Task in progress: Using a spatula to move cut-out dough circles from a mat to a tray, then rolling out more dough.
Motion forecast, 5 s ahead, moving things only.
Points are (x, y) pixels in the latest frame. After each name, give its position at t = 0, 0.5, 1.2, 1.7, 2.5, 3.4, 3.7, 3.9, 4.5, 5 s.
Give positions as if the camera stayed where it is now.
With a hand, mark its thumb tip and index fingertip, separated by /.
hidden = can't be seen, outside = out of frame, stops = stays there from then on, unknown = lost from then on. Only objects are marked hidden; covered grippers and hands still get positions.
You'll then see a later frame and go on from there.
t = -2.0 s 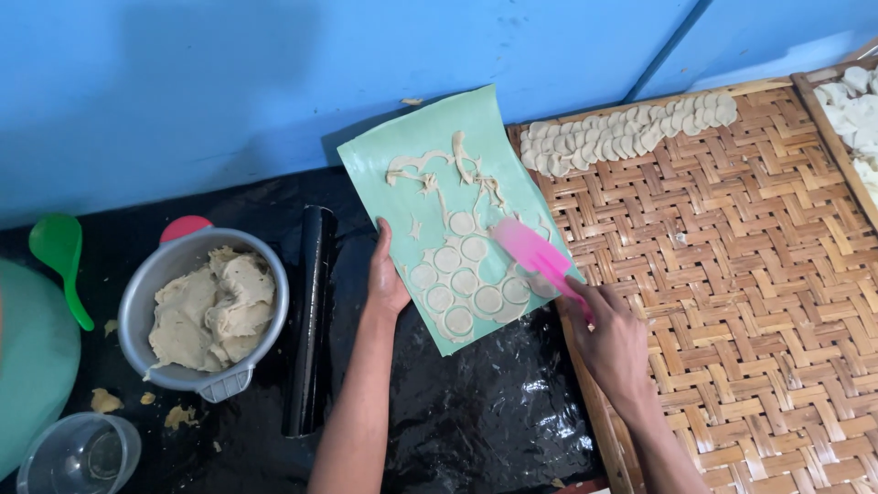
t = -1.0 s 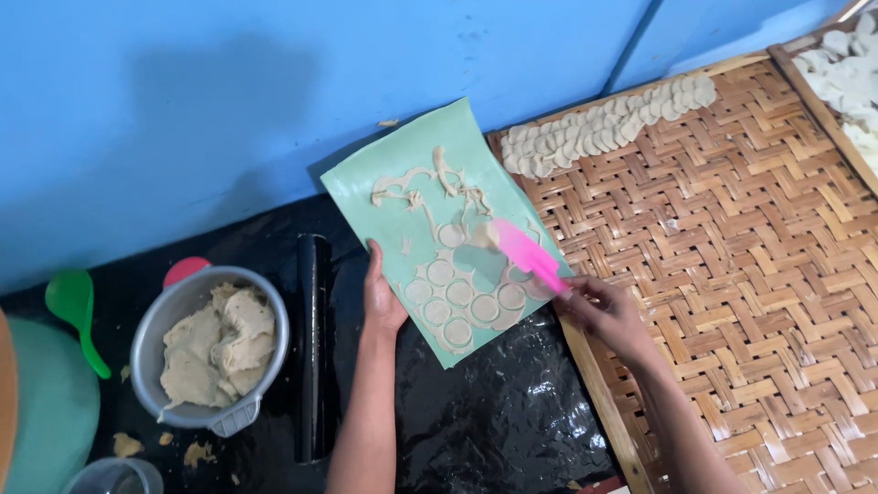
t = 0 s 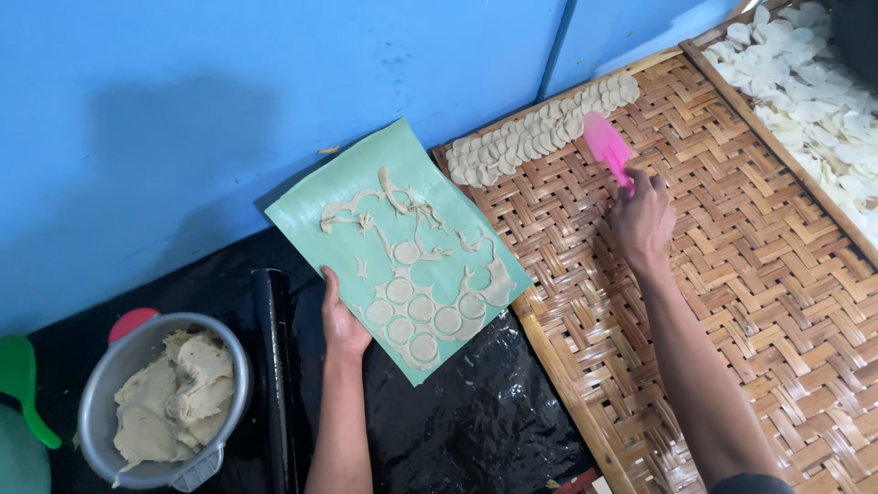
pink spatula: (610, 150) (476, 260) (467, 250) (449, 263) (451, 260) (611, 143) (615, 151) (618, 157) (460, 277) (442, 301)
dough circle: (406, 252) (406, 252) (406, 252) (406, 252) (410, 241) (584, 117) (576, 130) stops
right hand: (625, 187)/(632, 171) (515, 293)/(513, 275) (494, 287)/(495, 270) (482, 295)/(482, 276) (489, 290)/(482, 285) (620, 175)/(622, 170) (625, 185)/(631, 179) (632, 192)/(640, 182) (503, 305)/(498, 284) (486, 326)/(476, 307)

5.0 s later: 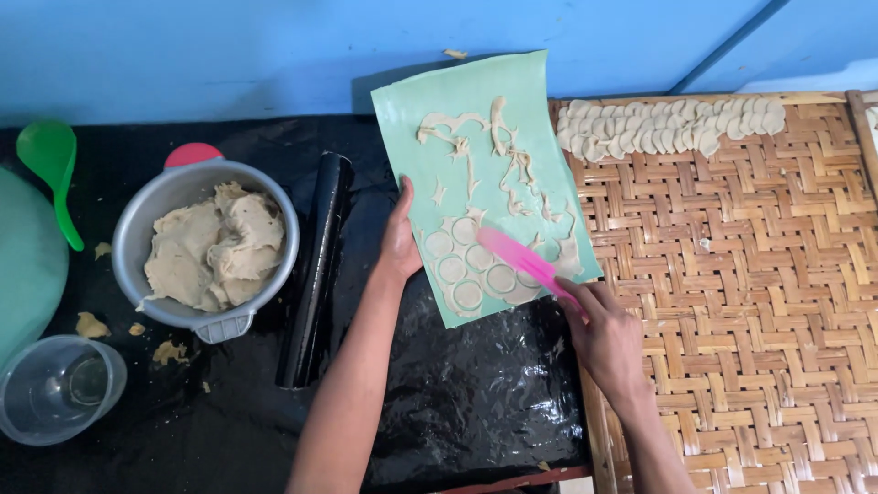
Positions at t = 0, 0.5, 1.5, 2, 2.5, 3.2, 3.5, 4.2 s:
pink spatula: (525, 261) (532, 247) (524, 247) (527, 245) (519, 246) (574, 228) (736, 190) (772, 176)
dough circle: (465, 231) (465, 231) (465, 231) (465, 231) (468, 231) (536, 191) (727, 149) (744, 140)
right hand: (561, 303)/(558, 281) (562, 293)/(562, 275) (550, 292)/(554, 271) (557, 288)/(557, 266) (552, 283)/(554, 262) (596, 278)/(587, 271) (724, 239)/(730, 231) (767, 224)/(783, 204)

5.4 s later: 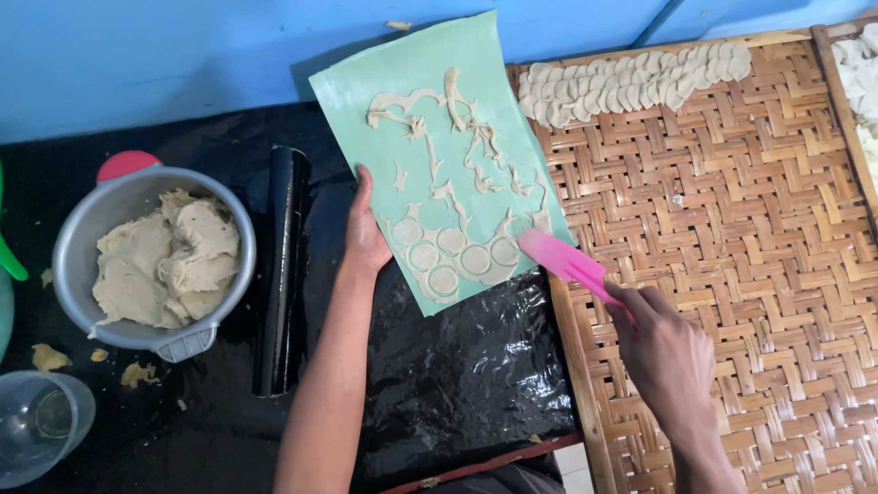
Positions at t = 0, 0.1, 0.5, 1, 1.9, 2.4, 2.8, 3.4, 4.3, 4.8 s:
pink spatula: (568, 263) (568, 258) (565, 238) (554, 248) (565, 254) (554, 262) (626, 192) (734, 120) (540, 257) (539, 274)
dough circle: (505, 251) (505, 251) (505, 251) (505, 251) (505, 251) (507, 252) (597, 159) (722, 80) (694, 94) (694, 94)
right hand: (611, 307)/(610, 288) (611, 298)/(610, 281) (603, 281)/(604, 261) (600, 278)/(596, 260) (605, 292)/(607, 270) (599, 297)/(592, 285) (643, 247)/(638, 238) (728, 160)/(734, 157) (579, 296)/(578, 274) (586, 310)/(581, 290)

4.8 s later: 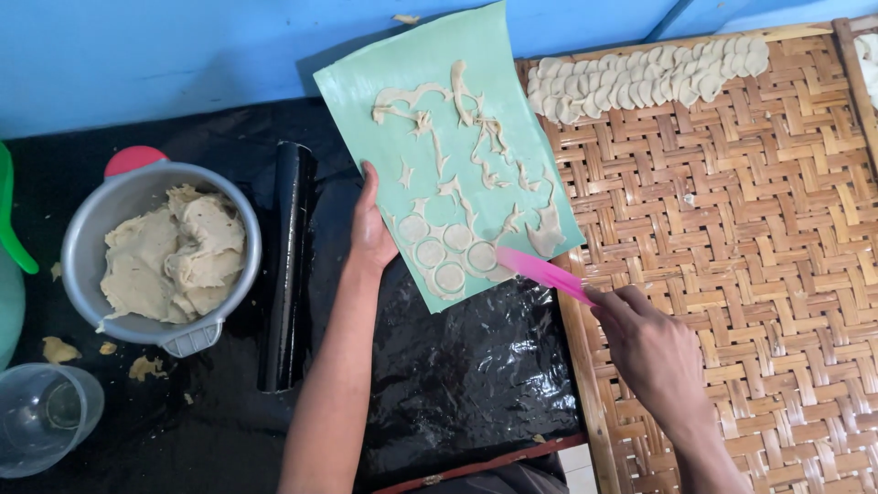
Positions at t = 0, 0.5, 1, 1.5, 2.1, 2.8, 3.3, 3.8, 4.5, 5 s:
green plastic mat: (447, 155) (450, 156) (452, 157) (450, 159) (449, 158) (453, 159) (453, 160) (452, 165) (454, 174) (463, 181)
pink spatula: (549, 274) (553, 250) (549, 263) (554, 247) (568, 239) (538, 252) (561, 232) (724, 147) (762, 132) (702, 192)
dough circle: (481, 257) (481, 257) (481, 257) (481, 257) (481, 257) (483, 259) (515, 221) (699, 106) (708, 102) (708, 102)
left hand: (365, 163)/(411, 148) (368, 164)/(413, 150) (368, 165)/(415, 153) (368, 166)/(410, 153) (365, 166)/(411, 152) (369, 164)/(414, 153) (370, 164)/(413, 152) (372, 164)/(412, 153) (374, 170)/(410, 162) (383, 171)/(416, 165)
right hand: (597, 312)/(592, 292) (594, 291)/(591, 274) (593, 299)/(590, 279) (594, 289)/(595, 267) (602, 282)/(608, 260) (581, 279)/(580, 259) (602, 272)/(595, 267) (722, 197)/(721, 192) (754, 168)/(766, 163) (703, 246)/(710, 231)

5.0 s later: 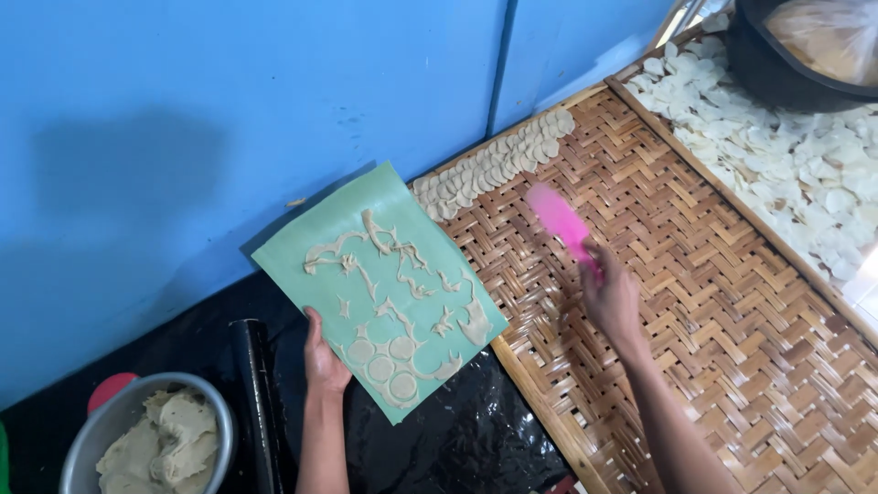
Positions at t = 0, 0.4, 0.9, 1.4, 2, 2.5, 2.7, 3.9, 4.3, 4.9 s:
green plastic mat: (380, 288) (392, 265) (393, 275) (390, 272) (393, 273) (403, 276) (403, 277) (397, 284) stops
pink spatula: (564, 222) (525, 310) (478, 367) (465, 367) (512, 292) (595, 165) (592, 152) (462, 332) (464, 337) (472, 324)
dough circle: (402, 387) (402, 387) (402, 387) (416, 372) (475, 276) (562, 143) (565, 130) (524, 161) stops
left hand: (306, 310)/(337, 291) (328, 297)/(361, 274) (328, 304)/(361, 282) (324, 306)/(358, 283) (327, 305)/(359, 282) (331, 300)/(362, 280) (330, 300)/(361, 280) (321, 307)/(357, 287) stops
right hand: (586, 261)/(586, 248) (553, 356)/(556, 336) (516, 404)/(512, 380) (502, 391)/(499, 373) (544, 334)/(541, 327) (602, 197)/(607, 192) (600, 183)/(605, 178) (499, 360)/(496, 340) (500, 363)/(496, 344) (508, 352)/(506, 338)

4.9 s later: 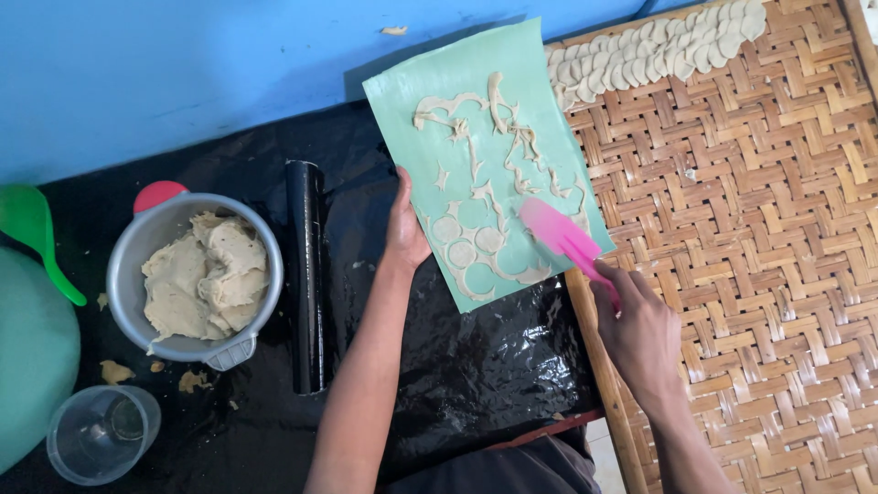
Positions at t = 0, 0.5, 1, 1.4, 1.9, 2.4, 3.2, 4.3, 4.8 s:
pink spatula: (567, 239) (544, 249) (576, 235) (545, 230) (539, 236) (626, 177) (796, 66) (517, 278) (531, 246)
dough circle: (488, 240) (488, 240) (488, 240) (488, 240) (489, 243) (584, 148) (774, 19) hidden hidden
right hand: (598, 282)/(600, 266) (581, 287)/(581, 269) (604, 278)/(612, 261) (586, 260)/(585, 240) (589, 254)/(582, 241) (647, 230)/(638, 219) (783, 108)/(794, 106) (562, 308)/(556, 288) (568, 286)/(568, 269)

